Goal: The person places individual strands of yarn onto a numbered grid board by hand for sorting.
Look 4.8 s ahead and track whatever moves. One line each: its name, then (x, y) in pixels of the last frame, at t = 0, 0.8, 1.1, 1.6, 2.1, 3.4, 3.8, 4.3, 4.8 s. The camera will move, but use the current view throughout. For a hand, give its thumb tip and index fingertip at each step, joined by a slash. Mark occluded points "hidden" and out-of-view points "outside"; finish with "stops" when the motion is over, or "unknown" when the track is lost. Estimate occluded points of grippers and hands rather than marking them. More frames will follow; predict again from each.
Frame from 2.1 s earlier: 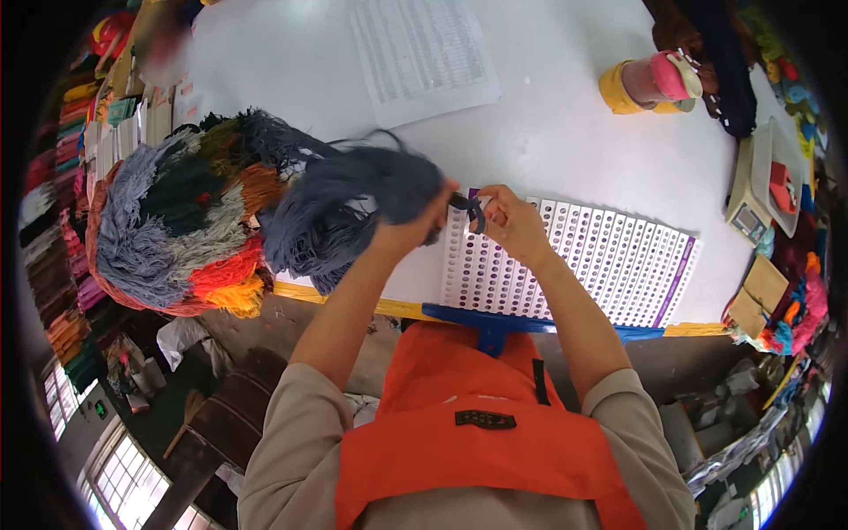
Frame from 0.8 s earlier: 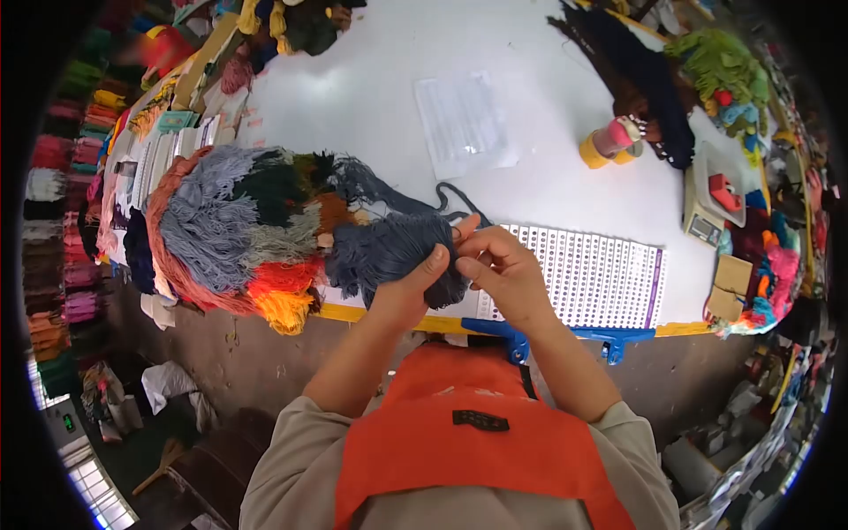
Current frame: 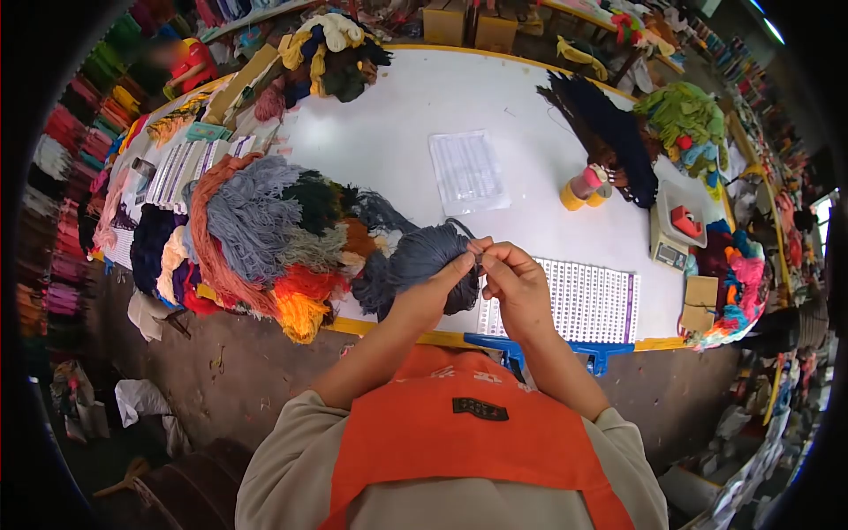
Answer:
large blue-gray yarn bundle: (419, 261) (438, 276) (436, 272) (436, 273) (437, 270) (440, 272) (439, 272) (445, 275) (449, 277)
thin bunch of blue-gray yarn strands: hidden hidden (499, 256) (506, 245) (511, 252) (509, 256) (515, 251) (518, 262) (525, 263)
left hand: (467, 256)/(481, 246) (479, 262)/(498, 252) (476, 258)/(497, 256) (471, 250)/(496, 251) (483, 261)/(500, 253) (478, 259)/(503, 247) (463, 252)/(499, 246) (481, 262)/(505, 251) (492, 270)/(512, 262)
right hand: (489, 258)/(483, 260) (501, 266)/(495, 262) (505, 264)/(498, 261) (507, 265)/(500, 258) (511, 263)/(502, 263) (502, 266)/(490, 254) (510, 260)/(502, 261) (510, 272)/(501, 266) (519, 274)/(506, 263)

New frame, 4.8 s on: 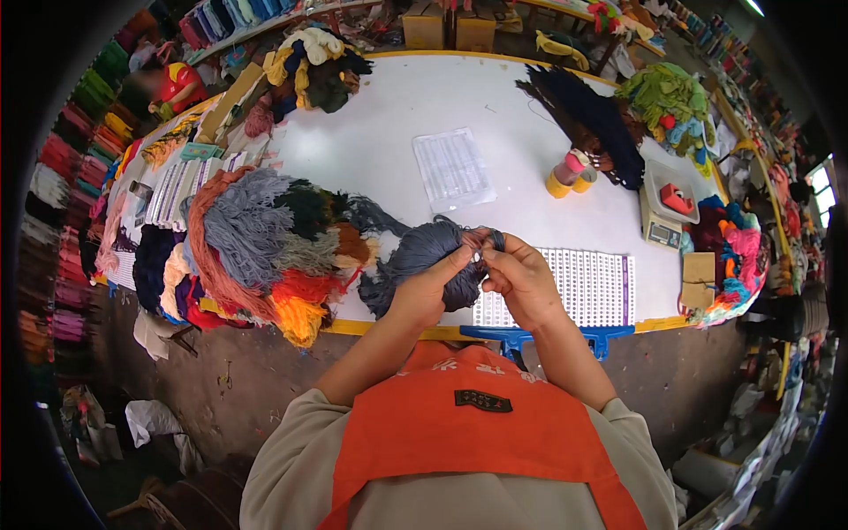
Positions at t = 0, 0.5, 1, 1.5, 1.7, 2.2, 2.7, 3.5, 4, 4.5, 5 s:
large blue-gray yarn bundle: (424, 258) (431, 252) (397, 250) (380, 245) (415, 244) (432, 250) (443, 246) (444, 241) (444, 253) (421, 235) (436, 217)
thin bunch of blue-gray yarn strands: (494, 238) (502, 227) (558, 234) (627, 297) (617, 256) (578, 256) (578, 254) (574, 251) (568, 255) (458, 231) (436, 228)
left hand: (464, 248)/(484, 240) (469, 241)/(489, 231) (328, 202)/(341, 199) (311, 202)/(320, 191) (441, 231)/(446, 234) (495, 243)/(496, 249) (502, 245)/(501, 247) (495, 242)/(494, 244) (497, 257)/(494, 257) (387, 199)/(392, 206) (445, 214)/(445, 208)
right hand: (489, 249)/(477, 240) (503, 235)/(492, 232) (636, 234)/(631, 234) (671, 260)/(668, 261) (571, 251)/(570, 252) (508, 244)/(508, 243) (510, 242)/(510, 240) (511, 246)/(509, 243) (509, 248)/(507, 243) (510, 241)/(509, 245) (502, 243)/(506, 231)

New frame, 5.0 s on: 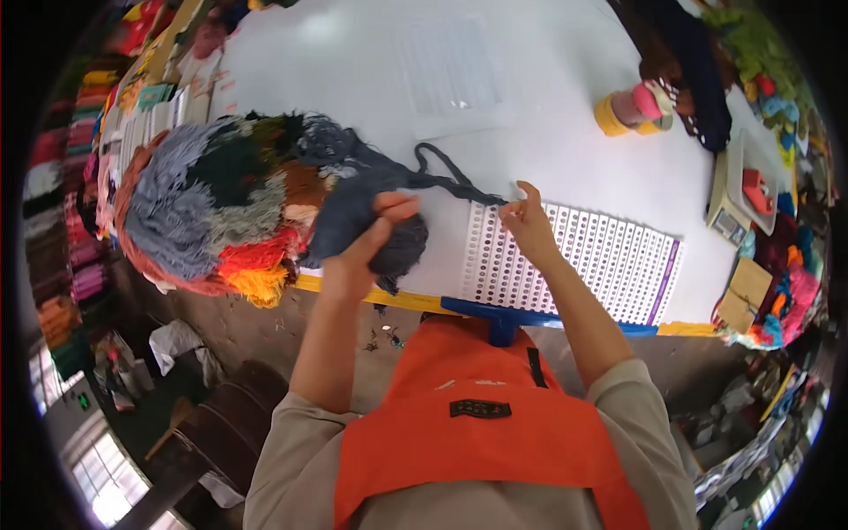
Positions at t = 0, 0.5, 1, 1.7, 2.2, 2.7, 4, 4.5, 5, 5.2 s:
large blue-gray yarn bundle: (360, 223) (294, 341) (282, 383) (305, 421) (309, 421) (324, 403) (316, 416) (310, 428) (344, 351) (355, 299)
thin bunch of blue-gray yarn strands: hidden hidden hidden (399, 431) (405, 426) (424, 424) (422, 424) (404, 444) (572, 335) (601, 284)
left hand: (373, 222)/(386, 194) (311, 359)/(396, 294) (332, 408)/(370, 379) (334, 451)/(398, 396) (331, 433)/(398, 411) (348, 407)/(410, 395) (333, 424)/(400, 401) (343, 445)/(388, 423) (234, 291)/(253, 305) (235, 243)/(247, 256)
right hand: (506, 213)/(517, 190) (382, 359)/(383, 350) (370, 430)/(368, 428) (374, 438)/(371, 416) (415, 437)/(403, 424) (421, 438)/(414, 414) (413, 436)/(404, 415) (388, 454)/(382, 430) (685, 364)/(675, 361) (710, 308)/(704, 310)

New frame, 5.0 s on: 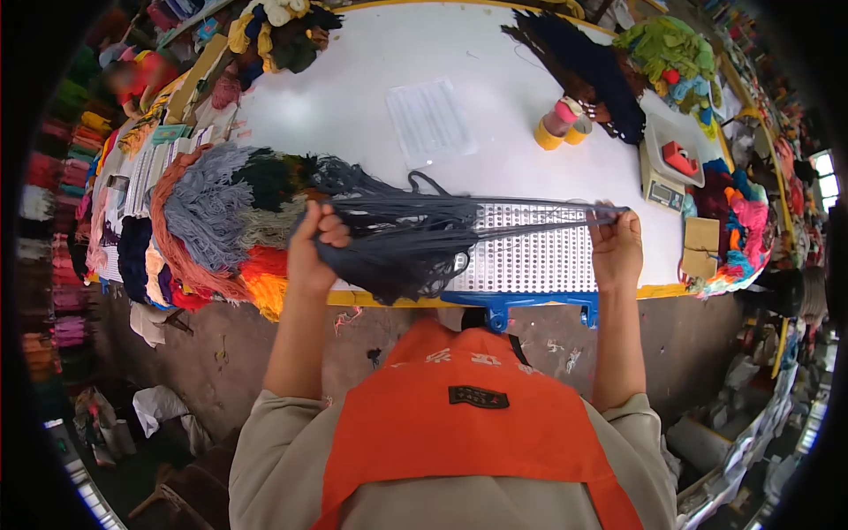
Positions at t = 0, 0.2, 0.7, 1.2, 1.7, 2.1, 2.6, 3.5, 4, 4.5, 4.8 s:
large blue-gray yarn bundle: (391, 252) (387, 244) (379, 219) (418, 209) (430, 202) (428, 197) (437, 197) (422, 184) (430, 189) (416, 171) (417, 176)
thin bunch of blue-gray yarn strands: (543, 223) (563, 224) (617, 227) (573, 199) (572, 197) (568, 192) (565, 190) (490, 174) (488, 180) (463, 154) hidden
left hand: (313, 203)/(326, 213) (300, 195)/(309, 204) (306, 192)/(319, 188) (485, 200)/(484, 204) (493, 206)/(491, 209) (480, 198)/(481, 199) (496, 206)/(499, 207) (459, 182)/(459, 181) (461, 194)/(455, 189) (421, 157)/(430, 155) (436, 171)/(452, 158)
right hand: (625, 213)/(616, 212) (647, 216)/(642, 217) (674, 210)/(667, 212) (502, 201)/(503, 202) (503, 201)/(502, 200) (502, 205)/(501, 201) (501, 207)/(500, 201) (495, 208)/(499, 201) (500, 200)/(499, 203) (495, 204)/(497, 192) (471, 189)/(470, 180)

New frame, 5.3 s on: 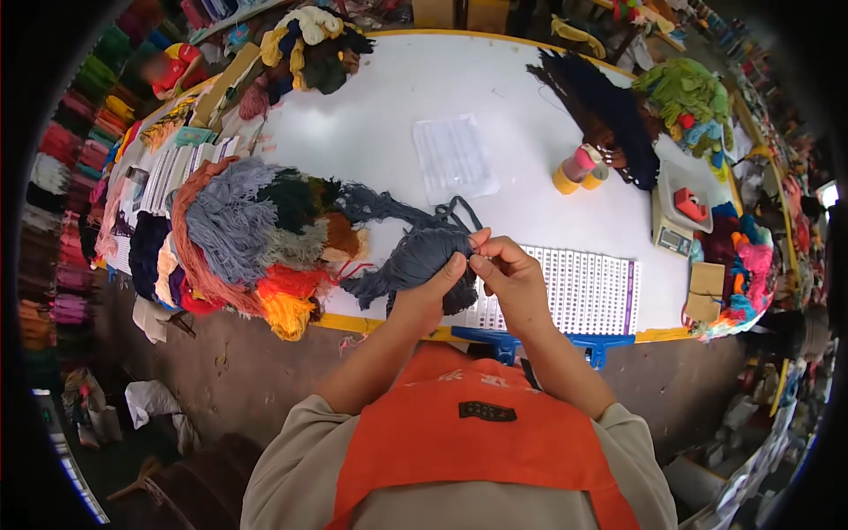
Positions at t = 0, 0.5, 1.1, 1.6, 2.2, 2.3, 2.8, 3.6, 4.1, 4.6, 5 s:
large blue-gray yarn bundle: (424, 262) (416, 279) (418, 298) (424, 292) (431, 291) (432, 290) (434, 286) stops
thin bunch of blue-gray yarn strands: hidden hidden (488, 270) (499, 265) (503, 272) (505, 273) (501, 275) (501, 268) (504, 267) (507, 260) (503, 266)
left hand: (457, 251)/(480, 239) (460, 277)/(475, 261) (461, 287)/(479, 270) (448, 274)/(479, 262) (462, 275)/(493, 262) (466, 276)/(494, 263) (467, 274)/(495, 258) (462, 268)/(491, 259) (469, 272)/(492, 259) (456, 267)/(485, 257) (465, 267)/(489, 257)
right hand: (476, 260)/(475, 256) (483, 280)/(478, 279) (486, 279)/(478, 276) (507, 276)/(503, 274) (486, 284)/(482, 272) (484, 284)/(482, 275) (484, 283)/(481, 275) (488, 278)/(482, 270) (489, 279)/(487, 272) (502, 270)/(493, 262) (491, 279)/(488, 268)

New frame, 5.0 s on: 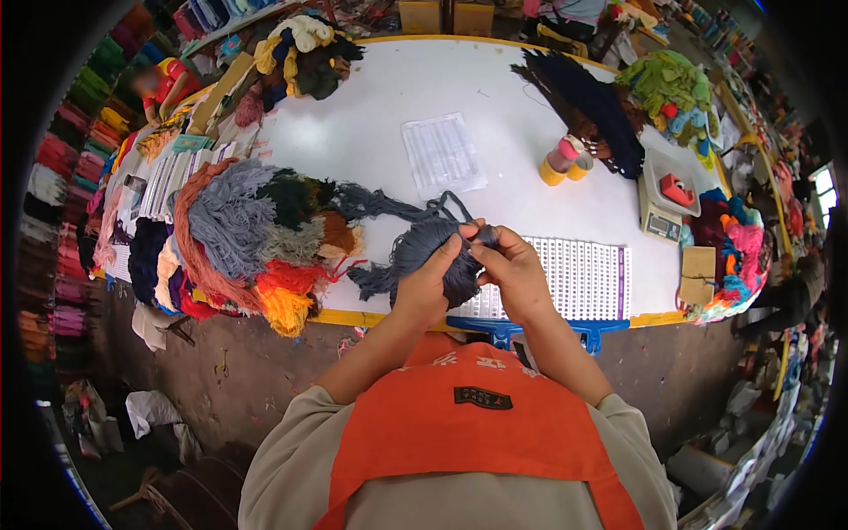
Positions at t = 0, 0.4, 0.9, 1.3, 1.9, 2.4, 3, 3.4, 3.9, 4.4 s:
large blue-gray yarn bundle: (427, 253) (418, 243) (381, 261) (361, 245) (430, 241) (450, 233) (450, 230) (451, 237) (444, 221) (430, 210)
thin bunch of blue-gray yarn strands: (486, 236) (477, 236) (563, 255) (599, 274) (578, 243) (580, 242) (579, 241) (575, 243) (473, 221) (469, 223)
left hand: (451, 238)/(473, 229) (450, 229)/(468, 230) (269, 209)/(275, 215) (269, 209)/(283, 207) (501, 238)/(499, 242) (509, 236)/(510, 239) (503, 231)/(503, 235) (512, 245)/(509, 246) (420, 200)/(426, 207) (405, 191)/(415, 196)
right hand: (476, 248)/(473, 239) (476, 254)/(470, 256) (659, 233)/(657, 235) (678, 241)/(674, 243) (515, 234)/(516, 234) stops

